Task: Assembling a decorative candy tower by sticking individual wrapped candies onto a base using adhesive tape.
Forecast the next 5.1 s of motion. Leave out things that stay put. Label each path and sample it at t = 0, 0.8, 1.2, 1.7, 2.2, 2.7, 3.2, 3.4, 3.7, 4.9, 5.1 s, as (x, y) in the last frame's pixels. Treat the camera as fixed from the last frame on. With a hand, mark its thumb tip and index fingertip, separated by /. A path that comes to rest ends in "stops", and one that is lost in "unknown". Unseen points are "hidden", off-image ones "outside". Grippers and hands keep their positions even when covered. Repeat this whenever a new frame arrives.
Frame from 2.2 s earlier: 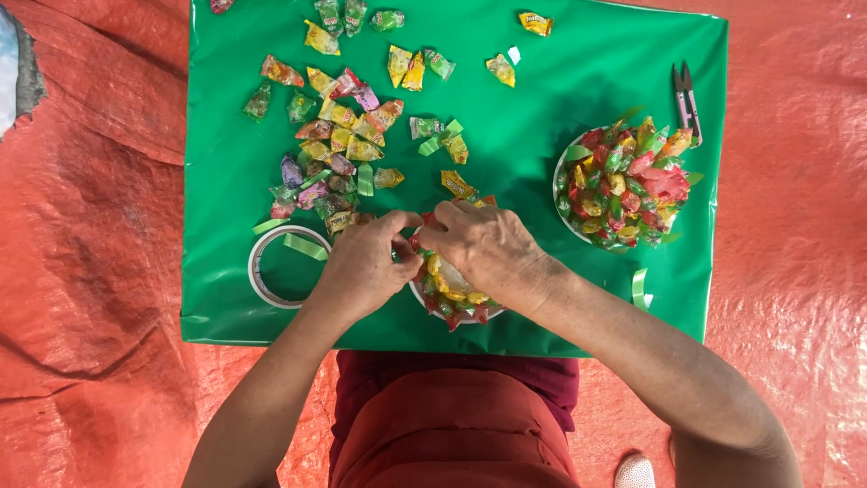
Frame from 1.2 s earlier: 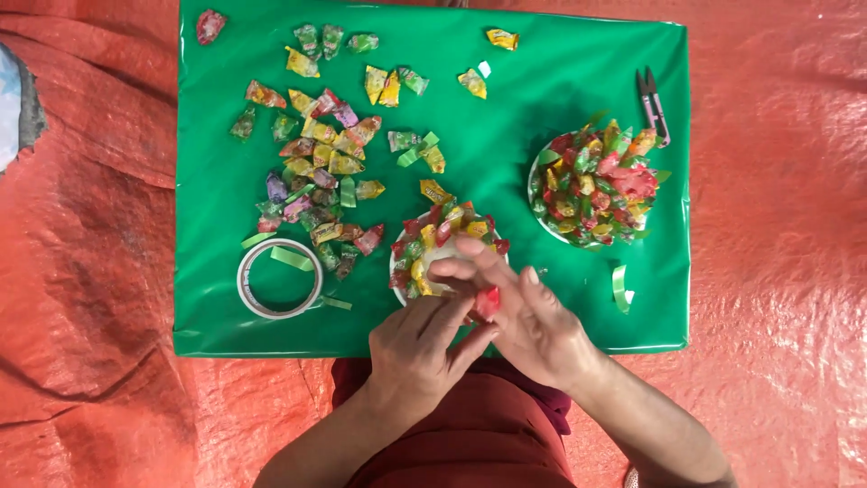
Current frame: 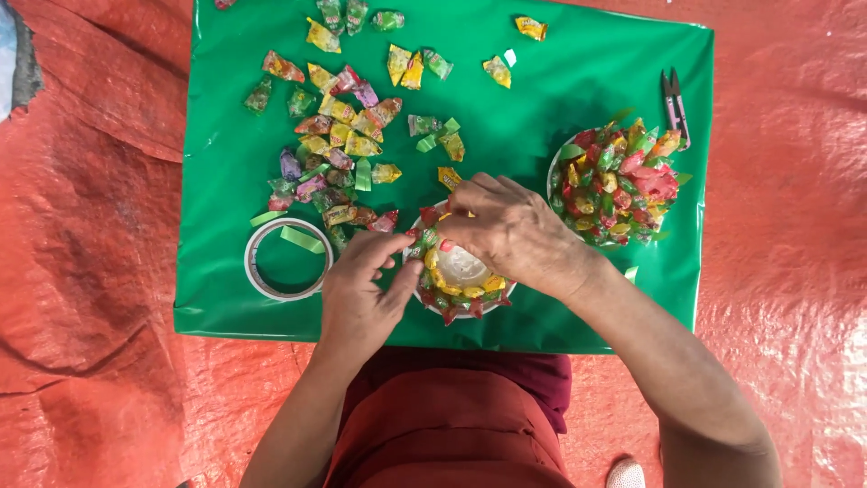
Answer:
red wrapped candy: (447, 244) (430, 244) (446, 255) stops
red wrapped candy: (347, 80) (347, 80) (347, 80) (347, 80) (347, 80) (347, 80) (347, 80) hidden hidden (515, 387) (504, 374)
left hand: (418, 260)/(411, 237) (426, 262)/(414, 237) (423, 255)/(409, 233) (426, 251)/(412, 231) (418, 253)/(403, 230) (408, 250)/(389, 225) (323, 111)/(335, 85) (354, 92)/(357, 75) (367, 80)/(366, 76) (510, 411)/(502, 391) (505, 396)/(501, 379)
right hand: (438, 226)/(453, 241) (425, 212)/(443, 233) (491, 232)/(511, 232) (495, 215)/(502, 222) (494, 198)/(497, 205) (503, 198)/(501, 197) (614, 340)/(612, 322) (614, 331)/(613, 322) (609, 329)/(605, 322) (504, 392)/(515, 379) (491, 387)/(505, 373)

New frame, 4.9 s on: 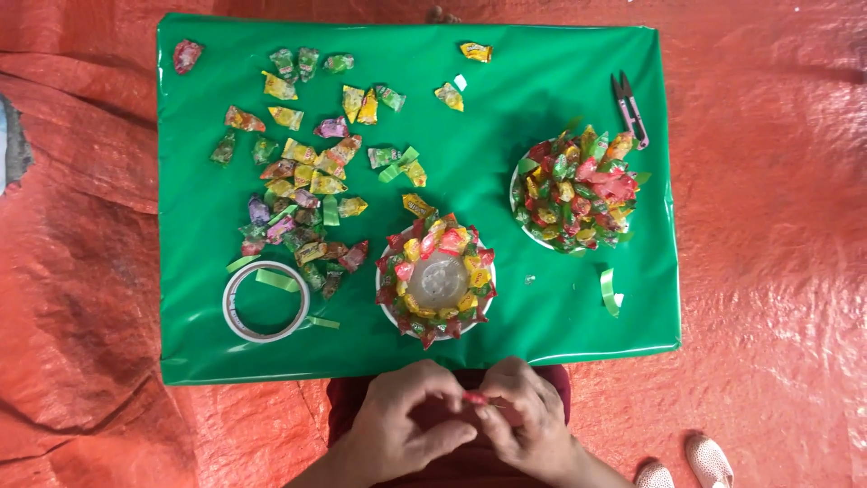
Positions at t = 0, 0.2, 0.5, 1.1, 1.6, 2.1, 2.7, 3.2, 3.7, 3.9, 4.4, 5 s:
red wrapped candy: (474, 399) (465, 386) (393, 352) (401, 186) (398, 200) (375, 214) (367, 237) (370, 288) (458, 339) (490, 285) (450, 249) (452, 247)
left hand: (473, 423)/(460, 404) (470, 409)/(461, 392) (405, 360)/(381, 369) (403, 196)/(406, 200) (396, 208)/(402, 212) (380, 222)/(385, 223) (370, 243)/(376, 247) (366, 300)/(384, 259) (449, 362)/(453, 301) (398, 321)/(400, 280) (389, 254)/(405, 223) (434, 247)/(445, 228)
right hand: (473, 404)/(482, 390) (462, 401)/(470, 385) (510, 369)/(503, 355) (489, 338)/(503, 318) (486, 330)/(495, 304) (510, 304)/(500, 293) (485, 316)/(489, 313) (517, 336)/(508, 322) (468, 347)/(469, 334) (504, 286)/(504, 284) (457, 246)/(467, 247) (453, 249)/(467, 245)

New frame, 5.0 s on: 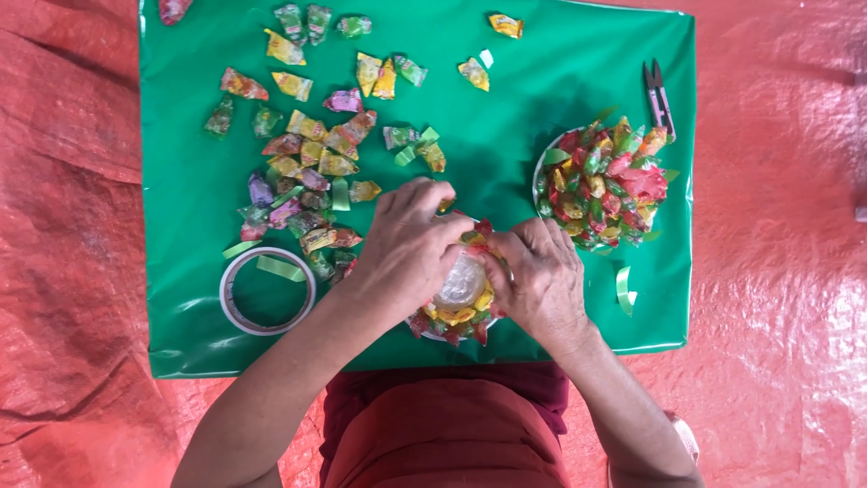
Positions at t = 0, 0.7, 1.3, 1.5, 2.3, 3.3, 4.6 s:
orange wrapped candy: (359, 126) (359, 126) (359, 126) (359, 126) (359, 126) (365, 132) (515, 389)
left hand: (456, 244)/(469, 225) (447, 244)/(459, 228) (438, 238)/(440, 225) (437, 236)/(442, 231) (354, 181)/(358, 158) (360, 146)/(366, 113) (512, 403)/(516, 407)
right hand: (480, 251)/(493, 246) (489, 256)/(497, 250) (486, 246)/(492, 249) (481, 239)/(486, 242) (571, 282)/(570, 255) (586, 323)/(584, 311) (532, 396)/(532, 389)

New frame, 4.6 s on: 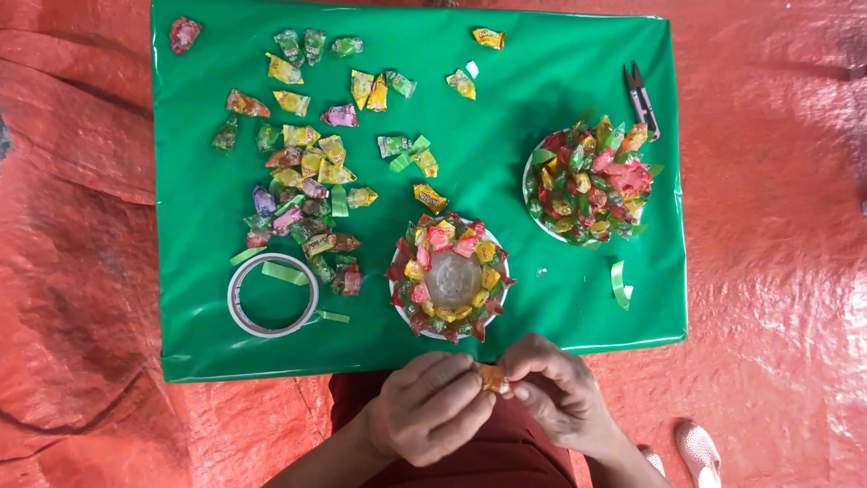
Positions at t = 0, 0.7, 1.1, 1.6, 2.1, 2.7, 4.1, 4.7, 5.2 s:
orange wrapped candy: (493, 380) (490, 380) (557, 330) (544, 299) (495, 278) (468, 256) (462, 257) (457, 262) (456, 263)
left hand: (490, 393)/(491, 394) (476, 383)/(478, 382) (370, 245)/(374, 211) (362, 249)/(362, 212) (346, 304)/(337, 253) (347, 319)/(328, 264) (344, 326)/(319, 266) stops
right hand: (511, 387)/(510, 379) (506, 381)/(505, 377) (583, 332)/(572, 334) (568, 303)/(560, 304) (516, 281)/(516, 272) (479, 258)/(476, 248) (473, 254)/(471, 244) (472, 248)/(474, 240) (477, 250)/(474, 236)

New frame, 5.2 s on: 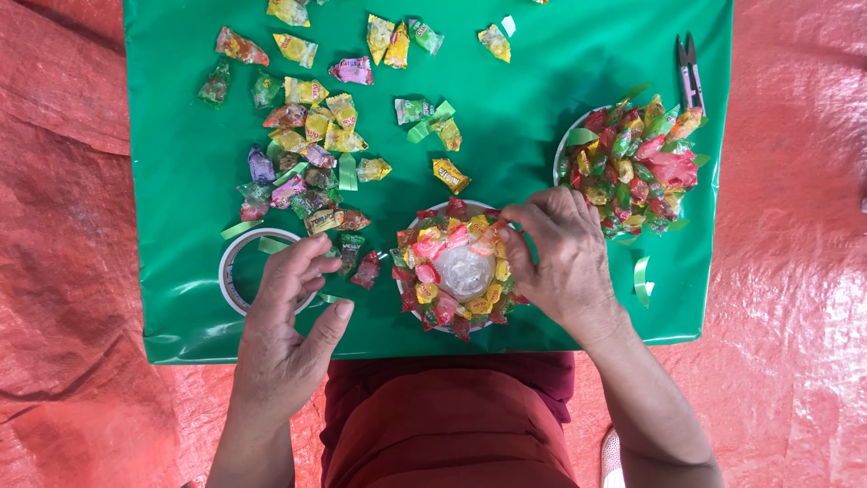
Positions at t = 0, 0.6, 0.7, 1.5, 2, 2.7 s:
orange-red wrapped candy: (354, 220) (354, 220) (354, 220) (354, 220) (354, 220) (354, 185)
left hand: (352, 309)/(326, 242) (343, 305)/(314, 239) (344, 305)/(314, 239) (279, 258)/(261, 214) (318, 155)/(331, 154) (350, 194)/(351, 180)
right hand: (508, 232)/(507, 217) (504, 238)/(509, 225) (506, 239)/(509, 225) (547, 236)/(535, 223) (618, 311)/(616, 294) (604, 325)/(605, 314)

